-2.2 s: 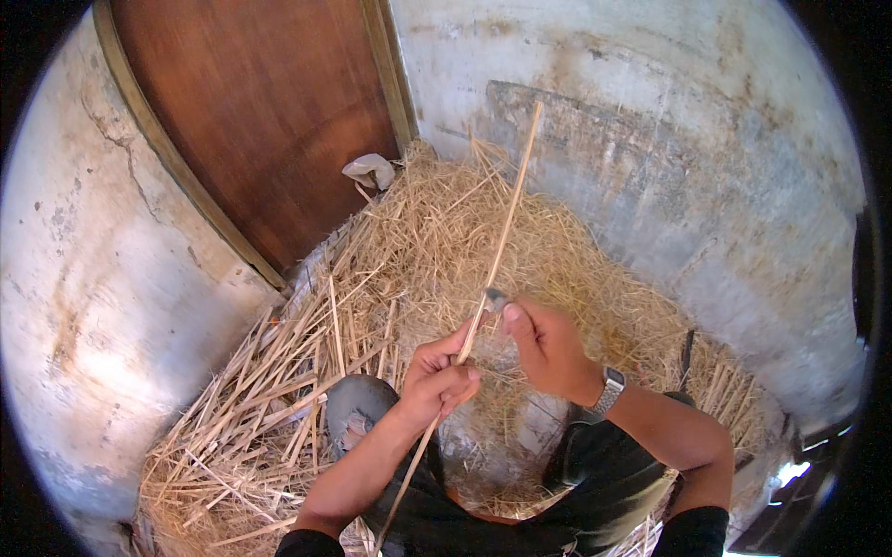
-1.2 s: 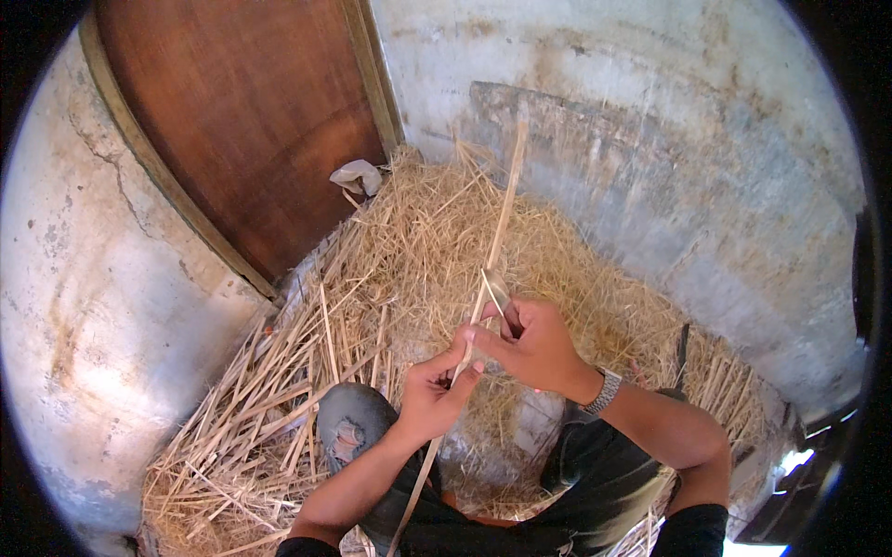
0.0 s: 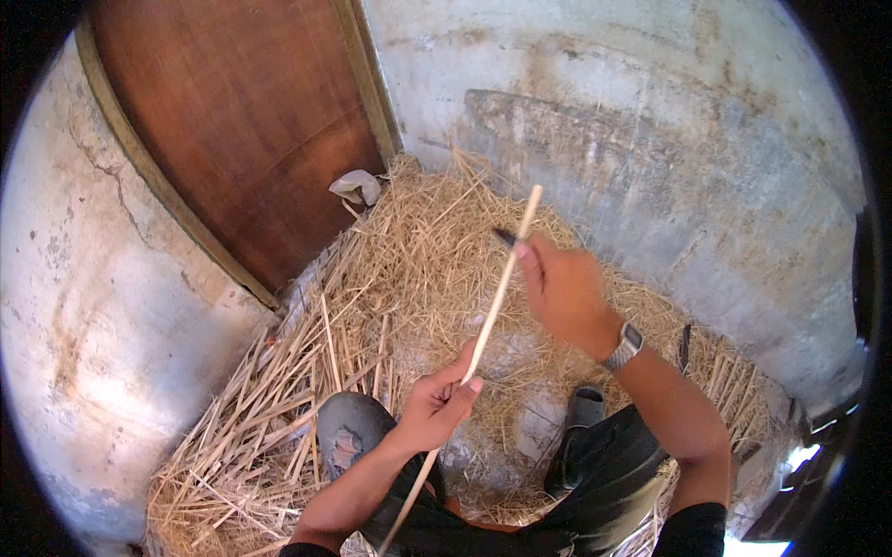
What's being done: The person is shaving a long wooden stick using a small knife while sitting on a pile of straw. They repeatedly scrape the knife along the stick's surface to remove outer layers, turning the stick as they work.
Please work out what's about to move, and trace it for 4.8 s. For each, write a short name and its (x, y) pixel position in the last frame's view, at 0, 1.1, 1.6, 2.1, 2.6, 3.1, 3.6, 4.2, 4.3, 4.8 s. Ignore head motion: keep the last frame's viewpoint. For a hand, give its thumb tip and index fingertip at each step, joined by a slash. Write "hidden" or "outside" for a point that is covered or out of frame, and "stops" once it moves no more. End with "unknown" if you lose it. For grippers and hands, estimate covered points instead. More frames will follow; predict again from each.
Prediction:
small knife with pink handle: (513, 242) (577, 284) (840, 389) (821, 405) (797, 421) (640, 297) (597, 234) (483, 326) (480, 317) (487, 312)
long thin wooden stick: (474, 362) (502, 358) (811, 312) (771, 288) (715, 261) (551, 375) (506, 349) (485, 345) (480, 346) (475, 348)
left hand: (476, 385)/(477, 341) (492, 409)/(506, 365) (452, 360)/(451, 327) (471, 374)/(472, 336) (430, 388)/(398, 332) (492, 436)/(505, 383) (502, 372)/(515, 347) (482, 361)/(496, 337) (479, 357)/(493, 336) (474, 362)/(490, 340)
right hand: (519, 253)/(528, 264) (543, 267)/(548, 268) (827, 387)/(839, 374) (759, 530)/(763, 528) (822, 416)/(821, 408) (636, 231)/(634, 236) (582, 219)/(586, 218) (516, 339)/(496, 315) (512, 334)/(489, 310) (508, 332)/(487, 305)

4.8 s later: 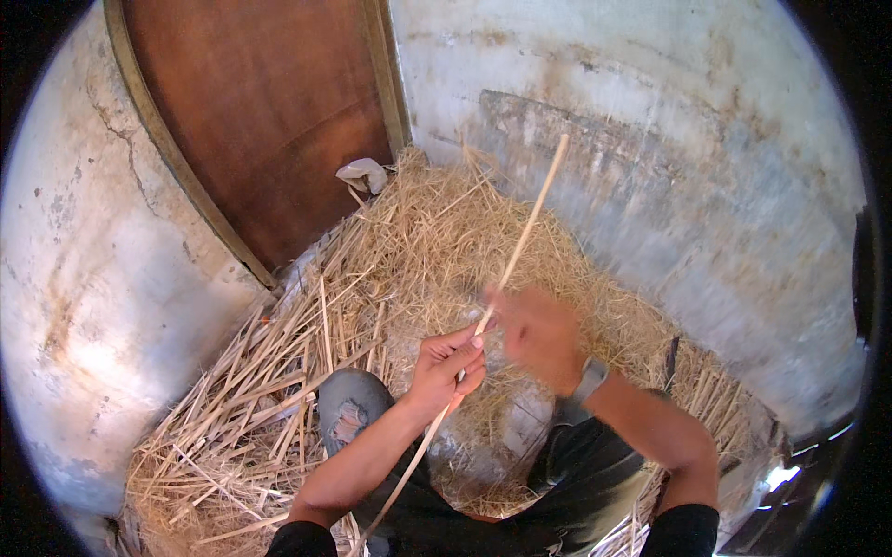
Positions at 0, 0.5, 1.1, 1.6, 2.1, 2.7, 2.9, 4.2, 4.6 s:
small knife with pink handle: (493, 297) (482, 295) (522, 247) (555, 252) (477, 316) (516, 270) (464, 320) (506, 261) (525, 285)
left hand: (477, 345)/(493, 326) (477, 353)/(487, 322) (474, 351)/(491, 333) (469, 348)/(476, 316) (468, 350)/(477, 318) (470, 353)/(483, 327) (470, 352)/(480, 319) (475, 346)/(489, 329) (475, 349)/(489, 329)
right hand: (511, 317)/(495, 289) (510, 321)/(487, 297) (529, 280)/(513, 256) (557, 259)/(553, 239) (506, 325)/(488, 304) (520, 300)/(509, 268) (500, 336)/(481, 314) (522, 296)/(504, 263) (528, 294)/(520, 265)

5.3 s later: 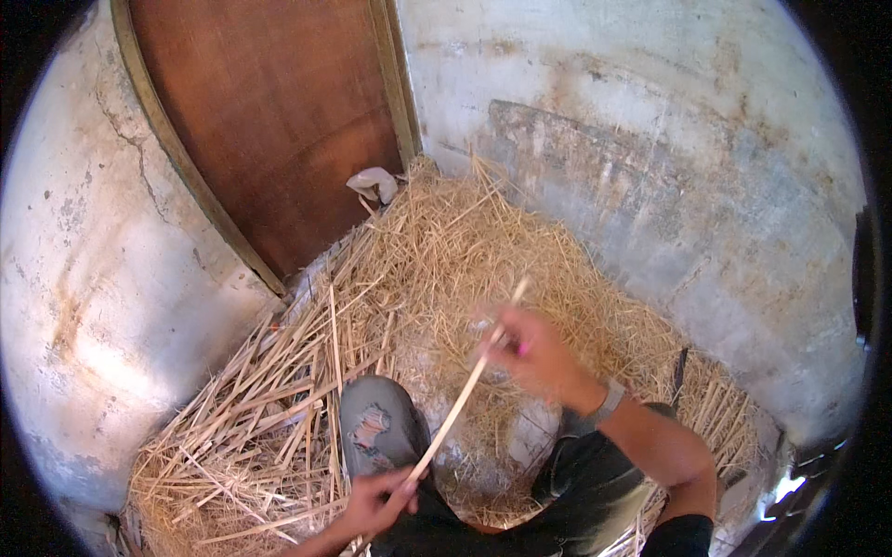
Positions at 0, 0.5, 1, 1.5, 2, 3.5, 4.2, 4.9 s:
small knife with pink handle: (507, 336) (454, 355) (536, 295) (628, 299) (698, 360) (630, 465) (636, 484) (622, 502)
long thin wooden stick: (443, 430) (398, 464) (502, 372) (538, 357) (503, 368) hidden hidden hidden
left hand: (413, 487)/(422, 463) (371, 521)/(380, 529) (473, 421)/(482, 388) (428, 453)/(442, 444) (358, 458)/(360, 460) (380, 521)/(373, 511) (374, 520)/(369, 513) (380, 496)/(378, 490)
right hand: (484, 350)/(476, 311) (434, 365)/(423, 346) (506, 310)/(514, 295) (594, 271)/(591, 255) (678, 340)/(704, 308) (619, 469)/(634, 466) (624, 485)/(627, 489) (620, 496)/(623, 500)

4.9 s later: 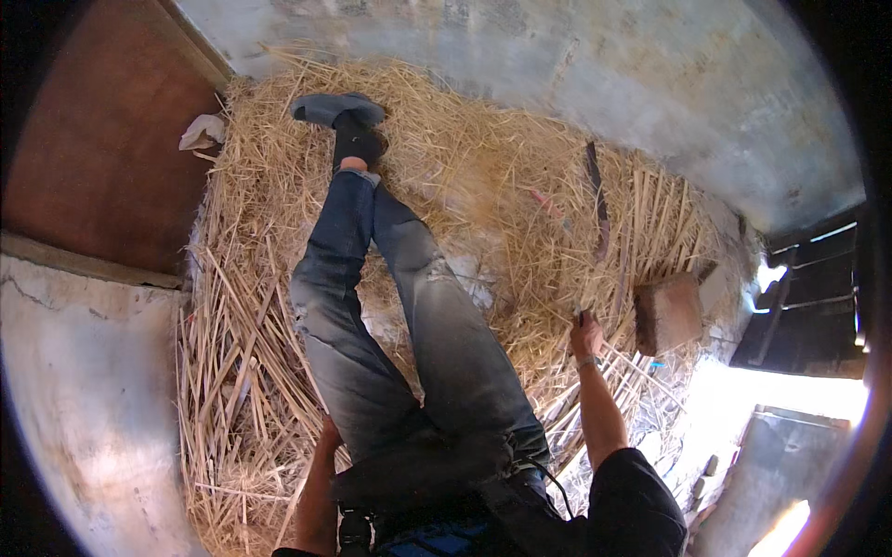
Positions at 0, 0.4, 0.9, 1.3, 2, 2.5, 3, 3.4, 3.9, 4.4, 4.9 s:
small knife with pink handle: (581, 322) (628, 186) (545, 184) (543, 165) (522, 252) (480, 216) (450, 262) (357, 230) (351, 220) (364, 226) (366, 239)
shorter flat wooden stick: hidden (623, 236) (410, 194) (407, 268) (346, 264) (344, 277) (343, 282) (345, 299) stops
thin wooden strip: hidden hidden (460, 217) (392, 205) hidden hidden hidden hidden hidden hidden hidden
left hand: (347, 422)/(344, 417) (239, 330)/(227, 309) (288, 319)/(219, 280) (327, 370)/(316, 340) (326, 372)/(325, 360) (333, 379)/(327, 366) (331, 383)/(325, 371) (330, 403)/(327, 394) (326, 405)/(321, 394) stops
right hand: (575, 316)/(581, 318) (638, 84)/(630, 75) (636, 71)/(603, 8) (573, 114)/(562, 94) (539, 205)/(565, 185) (500, 168)/(483, 167) (425, 221)/(415, 234) (355, 237)/(369, 242) (351, 223)/(364, 222) (364, 230)/(375, 238) (364, 240)/(375, 251)

